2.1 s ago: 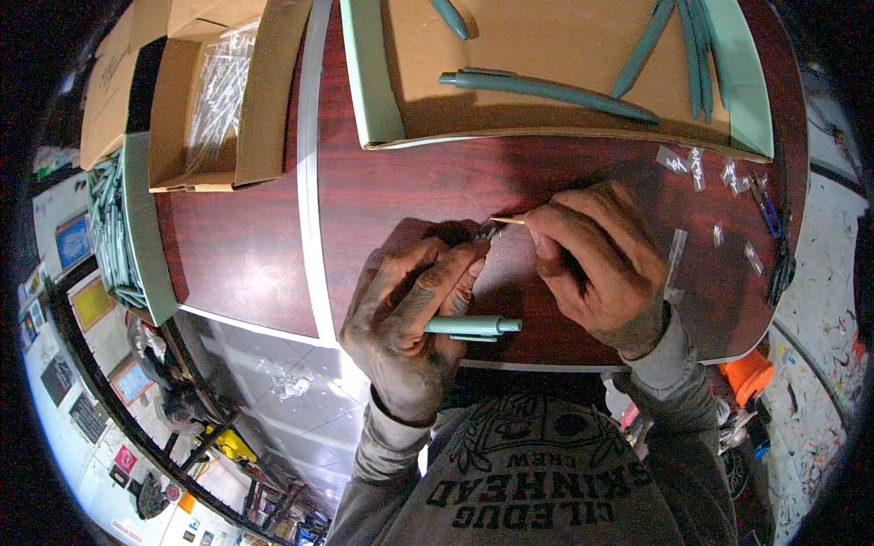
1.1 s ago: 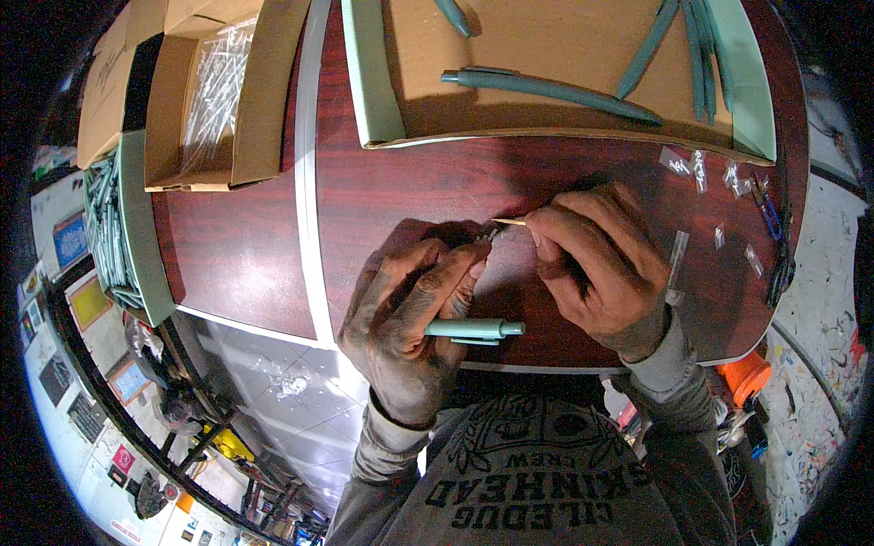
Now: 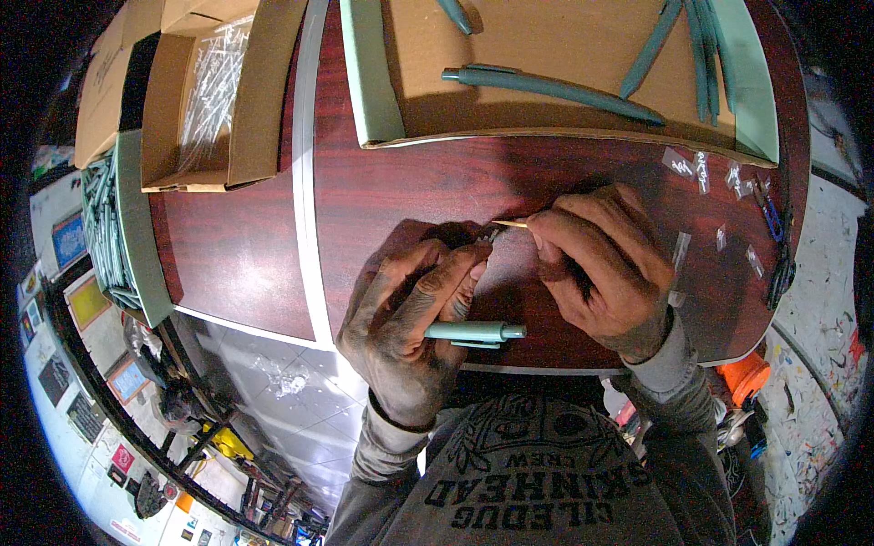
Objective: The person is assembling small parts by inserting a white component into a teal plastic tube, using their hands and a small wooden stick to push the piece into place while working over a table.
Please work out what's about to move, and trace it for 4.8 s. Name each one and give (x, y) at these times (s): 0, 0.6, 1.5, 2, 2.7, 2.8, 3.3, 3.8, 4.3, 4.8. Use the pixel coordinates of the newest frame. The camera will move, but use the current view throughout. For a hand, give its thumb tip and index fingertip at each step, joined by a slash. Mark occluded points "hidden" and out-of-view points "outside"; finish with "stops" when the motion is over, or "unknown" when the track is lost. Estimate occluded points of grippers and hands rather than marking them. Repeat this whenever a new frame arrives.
teal pen: (459, 332) (459, 330) (460, 330) (459, 331) (459, 331) (458, 332) (459, 332) (453, 309) (467, 350) (409, 365)
small wooden stick: (518, 224) (517, 225) (518, 220) (519, 221) (518, 223) (517, 224) (513, 234) (554, 217) stops
clear sticker with white print: (490, 236) (489, 236) (493, 237) (494, 236) (492, 239) (491, 240) (490, 238) (484, 237) (485, 291) (419, 323)
left hand: (474, 276)/(471, 244) (468, 268)/(467, 244) (469, 268)/(466, 245) (471, 266)/(469, 248) (470, 266)/(470, 248) (470, 268)/(470, 250) (473, 278)/(472, 241) (473, 264)/(455, 229) (465, 312)/(469, 288) (409, 344)/(408, 335)
right hand: (553, 245)/(547, 224) (556, 256)/(542, 228) (556, 233)/(547, 219) (558, 236)/(547, 220) (559, 239)/(545, 222) (558, 239)/(544, 223) (562, 258)/(535, 232) (541, 249)/(518, 209) (525, 323)/(511, 295) (457, 337)/(428, 321)

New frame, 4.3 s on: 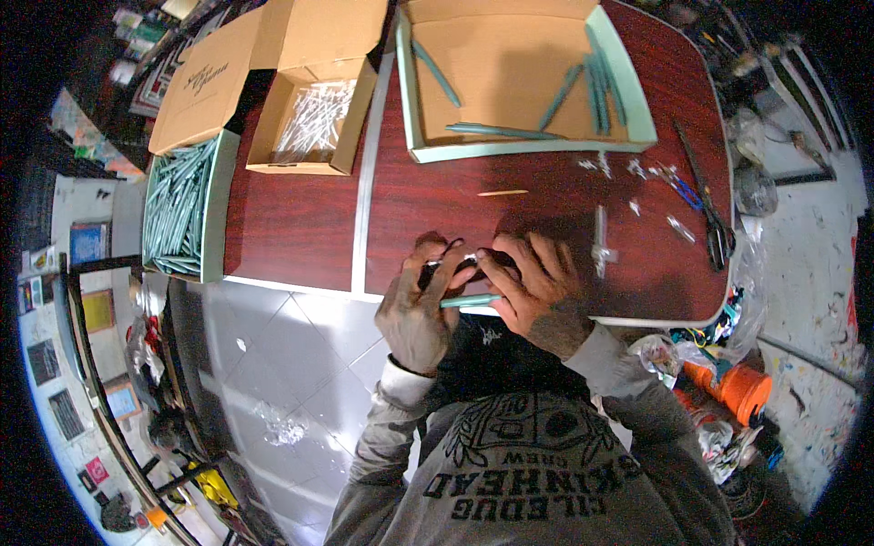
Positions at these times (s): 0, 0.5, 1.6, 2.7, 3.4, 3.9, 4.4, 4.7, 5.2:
teal pen: (459, 302) (416, 323) (426, 538) (436, 540) (430, 532) (365, 536) (355, 514) (348, 509) (330, 499)
clear sticker with white print: (470, 257) (426, 282) (463, 467) (456, 473) (456, 474) (430, 520) (401, 499) (392, 490) (381, 490)
left hand: (458, 276)/(459, 249) (417, 308)/(418, 289) (457, 475)/(432, 473) (438, 477)/(432, 476) (443, 475)/(433, 477) (428, 512)/(416, 484) (399, 494)/(406, 455) (381, 484)/(400, 451) (353, 477)/(363, 424)
right hand: (501, 289)/(486, 254) (452, 301)/(432, 273) (467, 467)/(480, 477) (467, 473)/(477, 492) (464, 475)/(476, 489) (450, 534)/(434, 533) (424, 522)/(416, 534) (414, 517)/(404, 521) (406, 510)/(389, 525)

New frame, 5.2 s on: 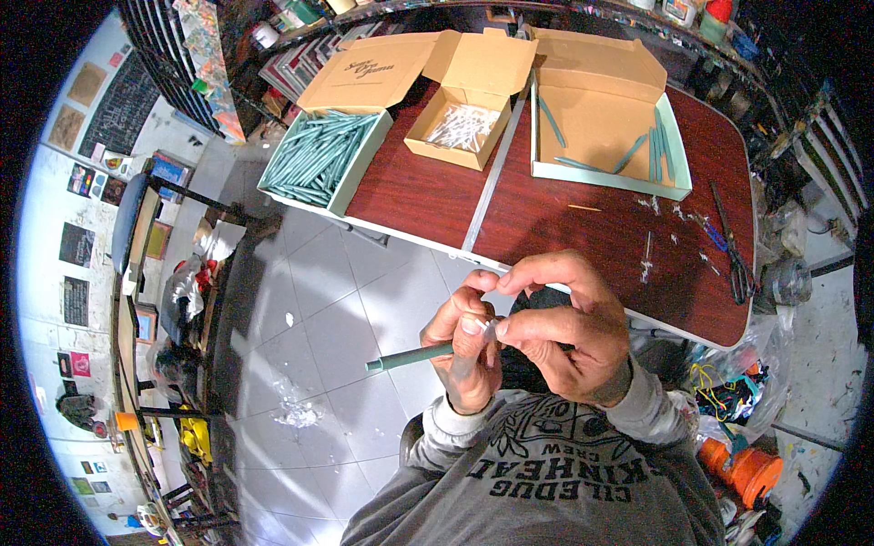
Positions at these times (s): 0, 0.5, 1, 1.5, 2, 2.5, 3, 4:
teal pen: (421, 355) (418, 346) (440, 347) (467, 333) (478, 324) (520, 305) (540, 350) (562, 373)
clear sticker with white print: (489, 326) (488, 322) (513, 317) (536, 293) (548, 288) (604, 262) (581, 348) (569, 392)
left hand: (466, 317)/(480, 293) (451, 313)/(479, 297) (492, 306)/(511, 297) (515, 290)/(530, 257) (510, 288)/(536, 254) (567, 270)/(557, 224) (525, 331)/(554, 326) (552, 352)/(553, 345)
right hand: (509, 337)/(506, 323) (512, 345)/(518, 334) (533, 328)/(531, 312) (557, 325)/(573, 308) (566, 315)/(587, 301) (595, 289)/(616, 274) (586, 364)/(586, 358) (572, 404)/(573, 401)

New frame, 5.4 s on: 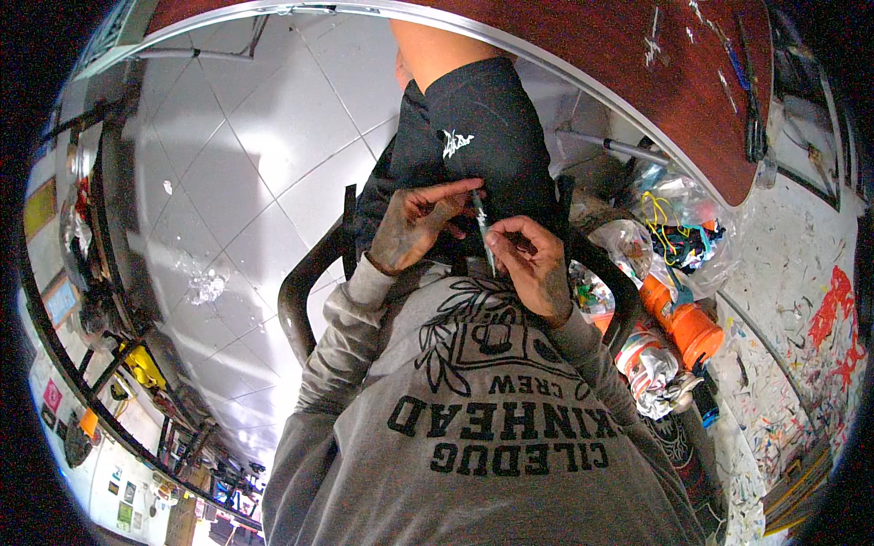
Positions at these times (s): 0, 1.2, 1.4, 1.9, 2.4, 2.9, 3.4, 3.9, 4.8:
left hand: (464, 200)/(479, 188) (472, 199)/(478, 188) (475, 202)/(477, 188) (476, 201)/(478, 187) (475, 199)/(479, 187) (475, 201)/(478, 187) (477, 217)/(474, 190) (482, 223)/(472, 199) (473, 205)/(467, 192)
right hand: (492, 240)/(492, 236) (492, 237)/(492, 233) (490, 238)/(490, 235) (486, 239)/(491, 245) (488, 243)/(495, 248) (485, 242)/(495, 250) (484, 243)/(492, 246) (483, 245)/(492, 246) (489, 261)/(496, 263)

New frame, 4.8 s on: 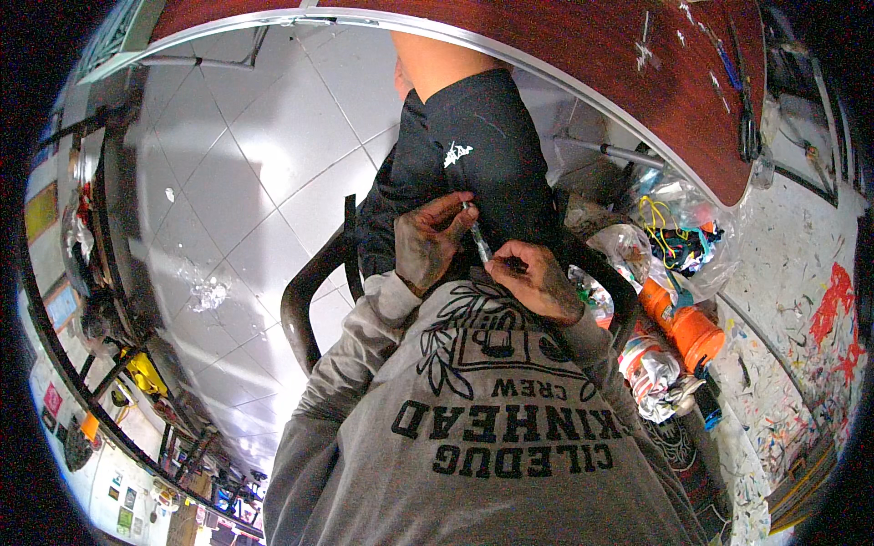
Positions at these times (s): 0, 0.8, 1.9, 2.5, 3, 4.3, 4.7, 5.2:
teal pen: (479, 242) (482, 228) (478, 219) (479, 215) (483, 207) stops
clear sticker with white print: (477, 235) (480, 223) (474, 200) (475, 198) (480, 195) (477, 192) stops
left hand: (472, 212)/(466, 199) (479, 193)/(470, 175) (484, 221)/(484, 219) (486, 219)/(485, 215) (489, 219)/(484, 209) (488, 215)/(481, 201) stops
right hand: (489, 267)/(495, 269) (494, 265)/(495, 265) (491, 270)/(492, 269) (491, 264)/(496, 269) (498, 248)/(499, 241) (489, 253)/(493, 248) stops

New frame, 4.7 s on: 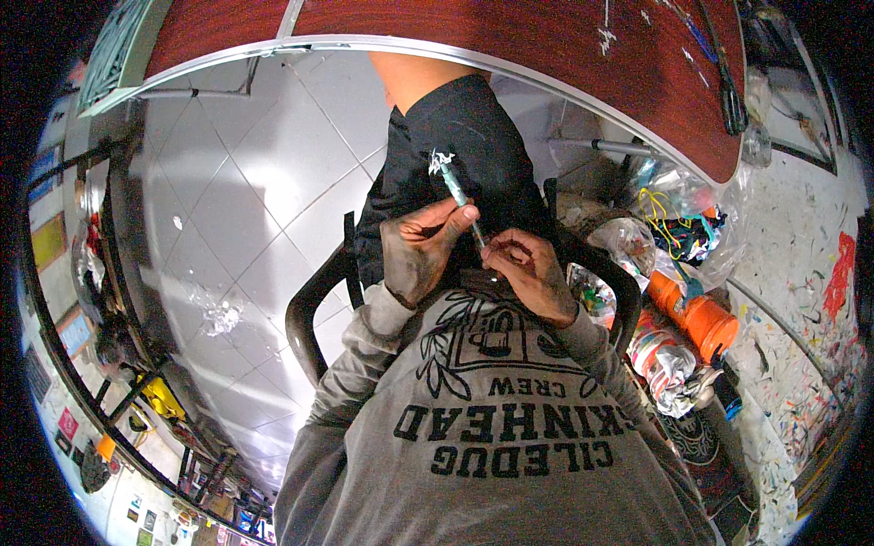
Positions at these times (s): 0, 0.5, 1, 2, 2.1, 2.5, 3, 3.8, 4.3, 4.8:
right hand: (483, 256)/(486, 251) (483, 258)/(486, 254) (484, 258)/(488, 256) (483, 260)/(490, 253) (481, 260)/(489, 250) (483, 256)/(491, 245) (485, 255)/(490, 240) (492, 260)/(500, 233) (490, 255)/(497, 244) (493, 260)/(498, 251)

